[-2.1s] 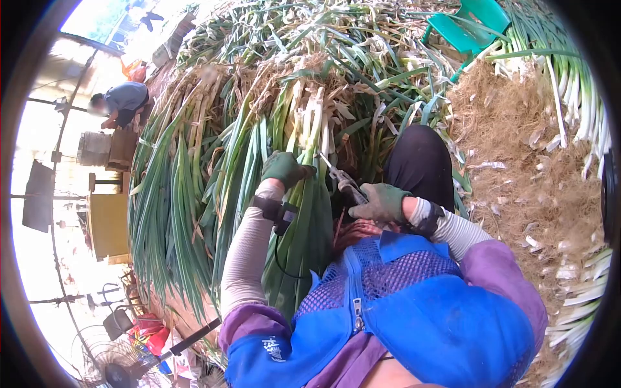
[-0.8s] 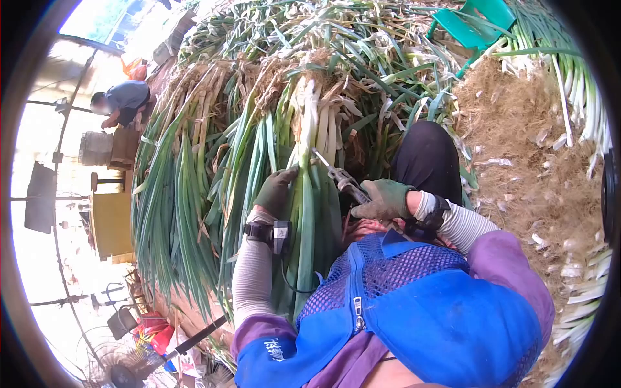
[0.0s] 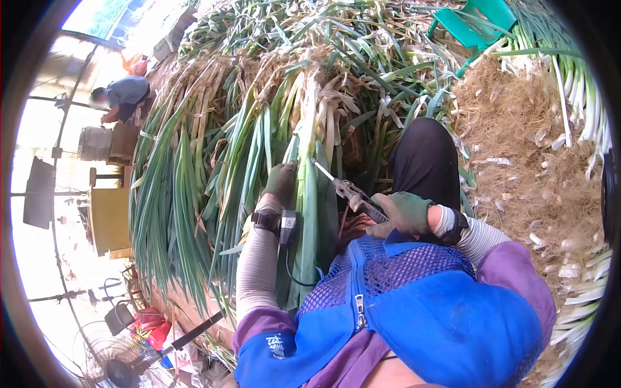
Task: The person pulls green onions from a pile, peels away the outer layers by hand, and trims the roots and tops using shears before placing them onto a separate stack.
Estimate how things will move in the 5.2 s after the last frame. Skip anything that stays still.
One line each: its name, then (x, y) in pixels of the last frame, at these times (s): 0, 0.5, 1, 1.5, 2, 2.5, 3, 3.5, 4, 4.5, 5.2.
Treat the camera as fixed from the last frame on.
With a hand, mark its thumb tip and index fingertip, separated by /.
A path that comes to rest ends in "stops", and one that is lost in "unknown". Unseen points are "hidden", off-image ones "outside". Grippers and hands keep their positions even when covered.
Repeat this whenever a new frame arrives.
metal air gun with hose: (349, 192) (338, 127) (343, 138) (351, 134) (350, 141) (349, 141) (347, 165) (352, 171) (327, 113) (326, 107) (360, 154)
bunch of green onions: hidden hidden hidden (251, 124) (252, 136) (264, 154) (305, 155) (311, 158) (313, 154) (313, 152) (306, 158)
left hand: (297, 164)/(297, 167) (323, 164)/(299, 162) (276, 148)/(261, 145) (227, 166)/(224, 166) (271, 150)/(261, 152) (267, 163)/(260, 166) (308, 148)/(302, 153) (302, 143)/(299, 152) (306, 145)/(302, 155) (321, 149)/(310, 155) (286, 147)/(277, 149)
right hand: (371, 231)/(384, 213) (338, 143)/(352, 134) (350, 163)/(362, 154) (357, 161)/(369, 159) (353, 166)/(367, 158) (352, 165)/(365, 161) (356, 197)/(368, 189) (364, 205)/(375, 194) (325, 132)/(341, 133) (323, 129)/(342, 125) (366, 182)/(374, 182)

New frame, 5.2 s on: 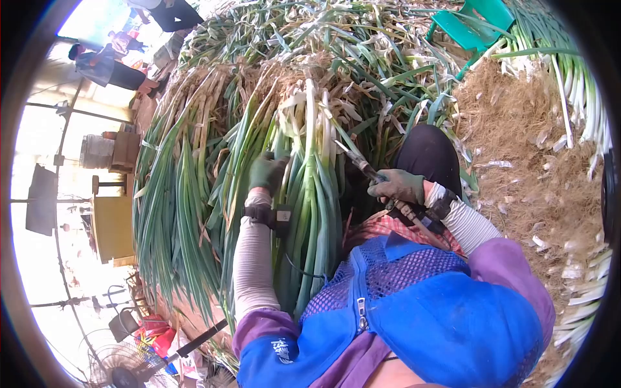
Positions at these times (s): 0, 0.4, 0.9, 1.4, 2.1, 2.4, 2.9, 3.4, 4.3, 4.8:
metal air gun with hose: (362, 164) (361, 166) (362, 160) (336, 179) (342, 166) (343, 186) (329, 166) (331, 189) (313, 149) (324, 169)
bunch of green onions: (310, 167) (310, 167) (288, 163) (292, 164) (292, 156) (290, 158) (293, 163) stops
left hand: (288, 157)/(280, 159) (268, 177)/(265, 172) (268, 158)/(255, 157) (289, 155)/(275, 149) (290, 170)/(278, 168) (292, 166)/(286, 166) (291, 165)/(284, 165) (286, 163)/(271, 157) (289, 172)/(280, 171) (288, 170)/(273, 166)
right hand: (369, 192)/(377, 192) (366, 192)/(376, 190) (366, 185)/(372, 187) (344, 208)/(355, 204) (348, 195)/(362, 189) (354, 217)/(366, 206) (338, 195)/(349, 186) (348, 223)/(360, 208) (324, 175)/(339, 179) (336, 198)/(350, 189)

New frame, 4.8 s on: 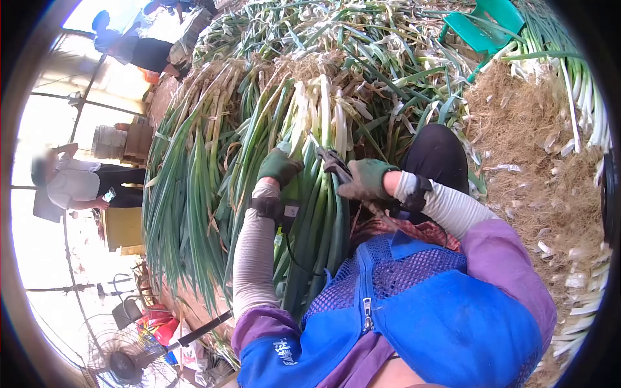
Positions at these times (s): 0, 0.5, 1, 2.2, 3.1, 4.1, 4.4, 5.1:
metal air gun with hose: (333, 163) (315, 130) (355, 116) hidden hidden hidden hidden hidden
bunch of green onions: (302, 160) (299, 161) (303, 163) (265, 166) (230, 211) (262, 126) (256, 183) (283, 170)
left hand: (298, 164)/(284, 160) (286, 160)/(281, 167) (273, 149)/(263, 143) (250, 183)/(255, 174) (204, 233)/(210, 221) (231, 330)/(208, 314) (249, 214)/(242, 175) (286, 206)/(284, 178)
right hand: (343, 192)/(357, 184) (318, 154)/(336, 150) (347, 137)/(363, 142) (277, 153)/(274, 154) (215, 176)/(209, 184) (279, 81)/(273, 79) (255, 152)/(239, 150) (297, 163)/(283, 152)

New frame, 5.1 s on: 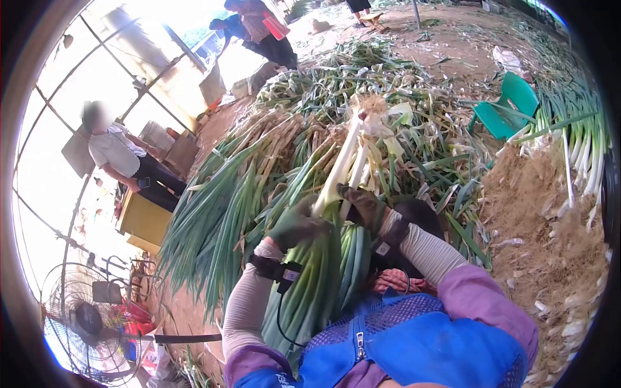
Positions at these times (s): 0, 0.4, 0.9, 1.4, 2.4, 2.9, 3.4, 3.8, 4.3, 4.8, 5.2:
bunch of green onions: (330, 202) (327, 210) (325, 212) (308, 219) (314, 231) (320, 255) (315, 254) (321, 246) (299, 262) (318, 262) (318, 267)
handful of onion skins and leaves: hidden hidden (380, 141) (368, 143) (369, 136) (417, 131) (445, 141) (421, 195) (469, 123) (408, 152) (425, 159)
left hand: (330, 222)/(332, 204) (316, 209)/(317, 210) (315, 216)/(316, 202) (320, 226)/(317, 213) (322, 246)/(320, 229) (324, 274)/(324, 249) (321, 272)/(321, 247) (326, 258)/(327, 241) (304, 280)/(305, 252) (326, 277)/(326, 254) (317, 286)/(321, 265)
right hand: (342, 199)/(332, 190) (344, 206)/(332, 197) (331, 198)/(320, 193) (320, 175)/(323, 180) (350, 170)/(365, 125) (416, 110)/(420, 111) (437, 124)/(423, 123) (415, 179)/(402, 176) (472, 111)/(467, 103) (400, 154)/(392, 146) (427, 154)/(424, 143)

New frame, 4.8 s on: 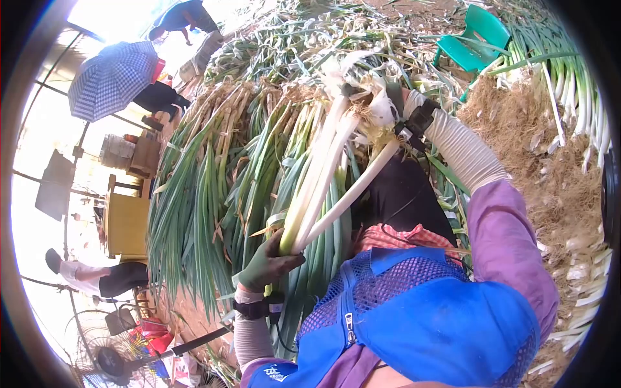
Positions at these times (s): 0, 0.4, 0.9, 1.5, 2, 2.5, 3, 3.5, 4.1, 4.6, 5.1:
bunch of green onions: (292, 242) (294, 248) (277, 243) (297, 220) (283, 217) (159, 210) (178, 205) (307, 174) hidden hidden hidden
bunch of green onions: (328, 199) (328, 199) (328, 199) (328, 199) (328, 199) (328, 199) (328, 199) (328, 199) (328, 199) (328, 199) (365, 177)
handful of onion skins and leaves: (369, 97) (391, 101) (454, 70) (365, 101) (418, 83) hidden hidden hidden hidden hidden hidden
left hand: (304, 258)/(299, 231) (298, 267)/(297, 243) (283, 258)/(279, 233) (301, 234)/(296, 212) (289, 232)/(284, 213) (163, 208)/(163, 206) (185, 206)/(179, 196) (316, 221)/(313, 190) (291, 189)/(298, 169) (317, 178)/(311, 169) (338, 185)/(333, 180)
right hand: (360, 100)/(349, 93) (393, 96)/(387, 84) (450, 71)/(447, 59) (358, 116)/(361, 103) (428, 76)/(429, 60) (480, 180)/(485, 171) outside (327, 154)/(318, 150) unknown

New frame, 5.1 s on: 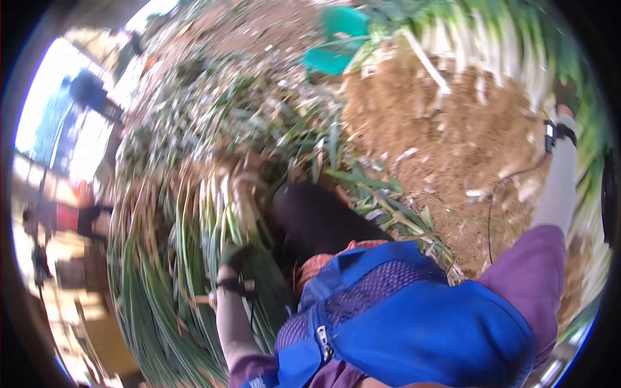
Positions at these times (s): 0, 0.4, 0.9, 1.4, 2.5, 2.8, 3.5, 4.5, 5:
bunch of green onions: (236, 247) (201, 264) (217, 265) (202, 270) (221, 299) (216, 288) (229, 275) (240, 267) (200, 292)
handful of onion skins and leaves: hidden (196, 184) (218, 170) (198, 178) (312, 75) (388, 71) (239, 150) hidden hidden
left hand: (251, 244)/(246, 241) (206, 263)/(208, 252) (214, 287)/(211, 276) (210, 269)/(208, 259) (229, 307)/(225, 293) (227, 288)/(220, 281) (240, 280)/(231, 274) (247, 271)/(239, 267) (211, 290)/(207, 283)
right hand: (555, 72)/(568, 72) (283, 164)/(276, 152) (232, 212)/(224, 207) (205, 186)/(203, 181) (319, 50)/(324, 47) (393, 43)/(397, 37) (241, 135)/(240, 128) (416, 201)/(419, 198) (188, 165)/(184, 154)

